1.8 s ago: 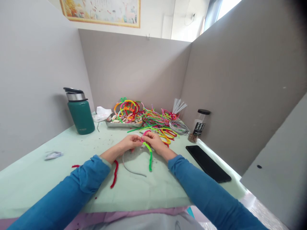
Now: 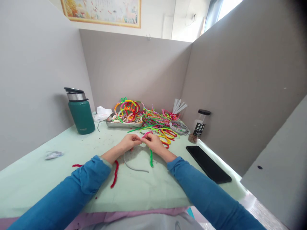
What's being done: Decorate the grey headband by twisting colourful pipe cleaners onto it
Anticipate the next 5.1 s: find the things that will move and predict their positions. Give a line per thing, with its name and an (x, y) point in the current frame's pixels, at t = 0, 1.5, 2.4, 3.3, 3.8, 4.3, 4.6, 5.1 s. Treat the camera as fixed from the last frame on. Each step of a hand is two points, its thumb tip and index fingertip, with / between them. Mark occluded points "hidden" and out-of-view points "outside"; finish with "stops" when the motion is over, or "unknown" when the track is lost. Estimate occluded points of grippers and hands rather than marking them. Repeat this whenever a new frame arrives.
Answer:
pink pipe cleaner: (147, 134) (145, 136) (144, 133) (154, 142) (155, 149) (157, 147) (155, 150) (155, 151)

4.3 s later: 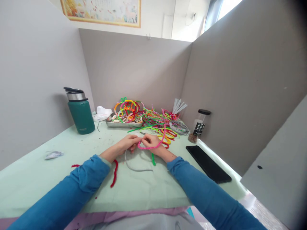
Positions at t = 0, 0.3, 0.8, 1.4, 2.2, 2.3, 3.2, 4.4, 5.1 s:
pink pipe cleaner: (156, 147) (155, 150) (154, 150) (155, 150) (150, 156) stops
left hand: (143, 138)/(139, 144) (142, 140)/(139, 144) (142, 140)/(139, 144) (142, 140)/(140, 144) (143, 142)/(141, 143) (143, 142)/(141, 144) stops

